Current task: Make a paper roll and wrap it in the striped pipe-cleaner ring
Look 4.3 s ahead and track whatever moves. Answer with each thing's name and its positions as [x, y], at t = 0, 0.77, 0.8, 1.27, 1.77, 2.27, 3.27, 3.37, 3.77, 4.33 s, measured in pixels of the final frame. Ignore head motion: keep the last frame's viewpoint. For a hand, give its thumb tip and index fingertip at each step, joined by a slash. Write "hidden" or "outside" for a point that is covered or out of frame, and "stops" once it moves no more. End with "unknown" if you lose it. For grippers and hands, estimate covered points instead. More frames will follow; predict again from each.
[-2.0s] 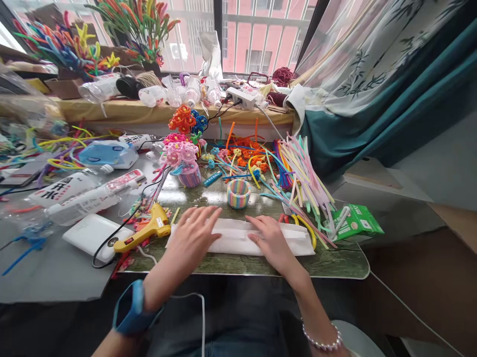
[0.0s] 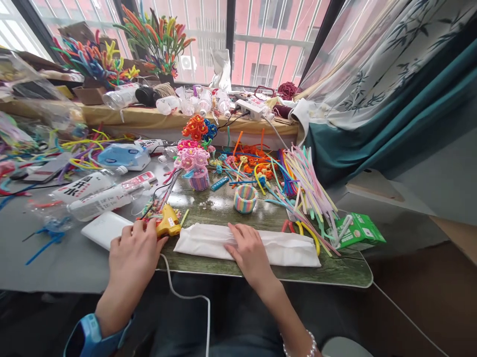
yellow hot glue gun: [162, 225] [174, 225] [178, 227] [188, 229] [187, 230] [184, 230] [167, 224] [160, 231] stops
left hand: [160, 231]/[154, 223] [178, 238]/[172, 242] [180, 239]/[173, 245] [191, 239]/[182, 256] [189, 238]/[178, 259] [187, 238]/[182, 258] [174, 234]/[179, 214] [200, 240]/[205, 216] [211, 247]/[212, 230] [208, 251]/[213, 233]
right hand: [226, 241]/[227, 223] [229, 239]/[232, 226] [229, 239]/[231, 225] [230, 241]/[228, 234] [228, 241]/[229, 222] [228, 241]/[229, 223] [224, 242]/[226, 221] [220, 241]/[224, 219] [218, 240]/[221, 232] [227, 245]/[219, 235]

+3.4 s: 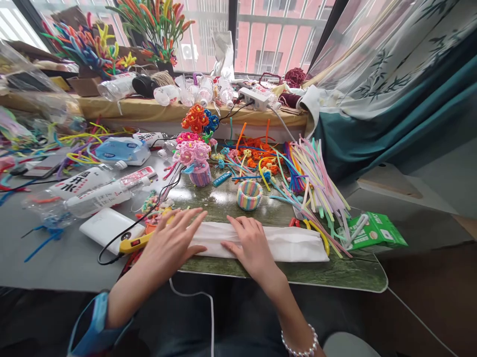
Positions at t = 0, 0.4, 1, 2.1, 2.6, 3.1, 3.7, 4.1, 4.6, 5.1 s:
white folded paper strip: [250, 242] [251, 244] [251, 246] [250, 246] [249, 246] [227, 244] [217, 240] [219, 243] [223, 249] [223, 249]
yellow hot glue gun: [154, 232] [154, 232] [154, 232] [161, 228] [163, 228] [192, 230] [240, 232] [232, 233] [181, 211] [75, 213]
left hand: [201, 240]/[206, 215] [213, 247]/[213, 229] [210, 250]/[215, 231] [155, 235]/[146, 222] [150, 241]/[142, 231] unknown
right hand: [222, 241]/[226, 217] [220, 239]/[224, 231] [230, 244]/[221, 234] [291, 265]/[284, 245] [276, 276]/[266, 259] [260, 275]/[250, 259] [247, 278]/[238, 260] [269, 256]/[276, 241] [269, 227]/[269, 226] [147, 195]/[152, 193]

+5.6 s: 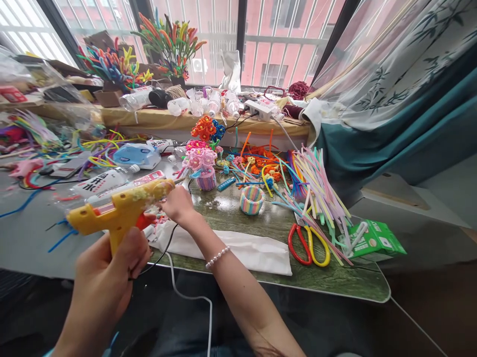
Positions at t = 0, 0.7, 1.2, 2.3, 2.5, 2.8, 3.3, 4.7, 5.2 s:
white folded paper strip: [225, 250] [225, 250] [225, 250] [213, 240] [213, 240] [214, 240] [214, 240] [218, 244] [219, 245]
yellow hot glue gun: [123, 210] [121, 212] [130, 214] [247, 242] [248, 241] [250, 241] [244, 239] [212, 228] [212, 228]
left hand: [140, 226]/[132, 257] [145, 227]/[132, 261] [148, 229]/[137, 260] [252, 254]/[242, 264] [253, 253]/[241, 264] [255, 254]/[242, 264] [248, 252]/[235, 263] [255, 249]/[261, 245] [253, 256]/[263, 243]
right hand: [157, 205]/[155, 203] [161, 202]/[168, 205] [172, 195]/[170, 199] [281, 265]/[274, 259] [282, 267]/[276, 262] [283, 267]/[276, 262] [283, 266]/[276, 262] [287, 252]/[270, 237] [294, 272]/[268, 243]

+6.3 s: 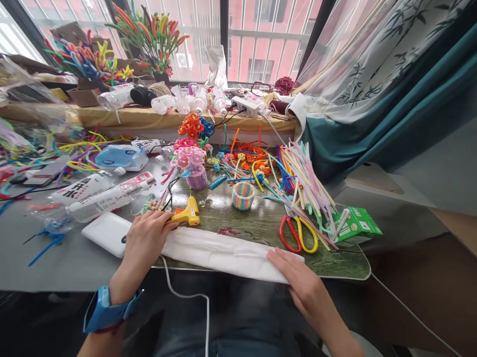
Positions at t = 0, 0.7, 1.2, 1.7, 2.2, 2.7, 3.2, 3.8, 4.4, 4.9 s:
white folded paper strip: [231, 255] [253, 258] [246, 239] [247, 244] [250, 254] [240, 260] [226, 234] [217, 230] [213, 243] [213, 249]
left hand: [175, 220]/[173, 219] [198, 269]/[212, 261] [207, 228]/[211, 226] [217, 254]/[227, 238] [203, 269]/[217, 251] [189, 263]/[198, 258] [207, 179]/[208, 183] [220, 176]/[220, 178] [232, 193]/[234, 193] [237, 211]/[233, 187]
right hand: [297, 277]/[270, 255] [312, 277]/[301, 255] [300, 241]/[289, 221] [292, 251]/[276, 233] [237, 269]/[231, 245] [267, 263]/[248, 251] [243, 245]/[234, 241] [241, 267]/[247, 229] [216, 221]/[211, 221] [216, 216]/[222, 230]

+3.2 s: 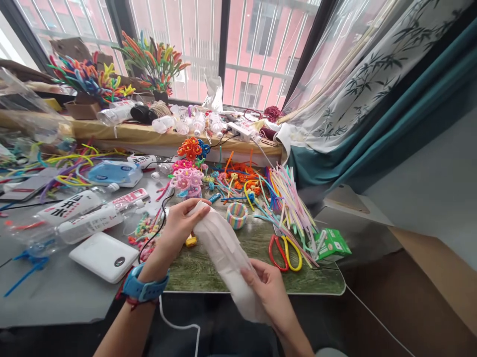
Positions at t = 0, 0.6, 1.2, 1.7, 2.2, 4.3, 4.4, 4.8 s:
white folded paper strip: [226, 256] [219, 253] [215, 265] [215, 271] [216, 264] [223, 265] [224, 264] [231, 262]
left hand: [212, 206]/[210, 207] [222, 203]/[221, 204] [233, 219]/[234, 218] [236, 235]/[231, 211] [219, 223]/[213, 224] [233, 223]/[226, 225] [235, 224]/[229, 227] [231, 213]/[229, 225]
right hand: [241, 267]/[231, 262] [239, 288]/[242, 250] [219, 245]/[211, 243] [217, 239]/[221, 251] [246, 230]/[246, 240] unknown

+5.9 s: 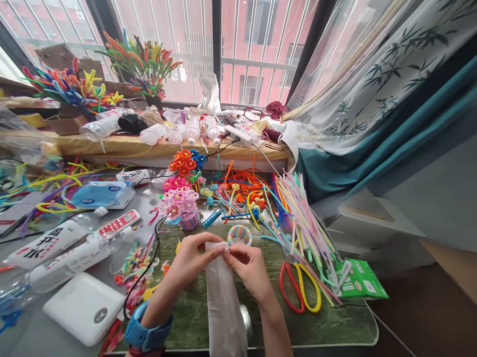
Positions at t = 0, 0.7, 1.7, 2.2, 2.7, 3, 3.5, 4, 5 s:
white folded paper strip: [224, 302] [216, 293] [236, 338] [240, 329] [237, 315] [237, 316] [238, 319] [238, 319] [231, 320]
striped pipe-cleaner ring: [239, 238] [239, 238] [239, 238] [247, 219] [245, 224] stops
left hand: [226, 247]/[225, 244] [219, 249]/[232, 240] [225, 263]/[229, 266] [236, 247]/[235, 257] [232, 246]/[234, 245] [232, 244]/[231, 245] [229, 246]/[230, 250] [231, 256]/[237, 257] [230, 300]/[234, 307]
right hand: [220, 253]/[216, 254] [227, 239]/[220, 246] [247, 276]/[243, 281] [245, 254]/[244, 259] [232, 244]/[230, 239] [231, 242]/[229, 239] [230, 249]/[232, 247] [235, 249]/[232, 249] [236, 246]/[232, 246]

